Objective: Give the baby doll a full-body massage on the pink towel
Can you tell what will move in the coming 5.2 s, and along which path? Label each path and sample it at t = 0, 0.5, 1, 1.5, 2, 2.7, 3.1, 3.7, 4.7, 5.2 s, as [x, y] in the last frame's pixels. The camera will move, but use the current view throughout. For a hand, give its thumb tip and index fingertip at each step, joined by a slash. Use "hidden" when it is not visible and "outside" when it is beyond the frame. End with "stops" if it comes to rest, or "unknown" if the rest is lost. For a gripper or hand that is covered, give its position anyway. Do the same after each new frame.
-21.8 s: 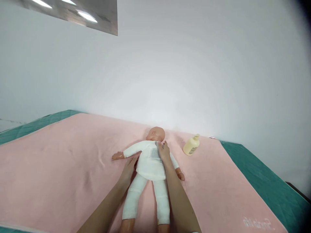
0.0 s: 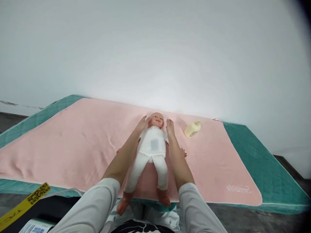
right hand: [166, 118]/[166, 118] [166, 114]/[159, 116] [161, 115]/[160, 115] stops

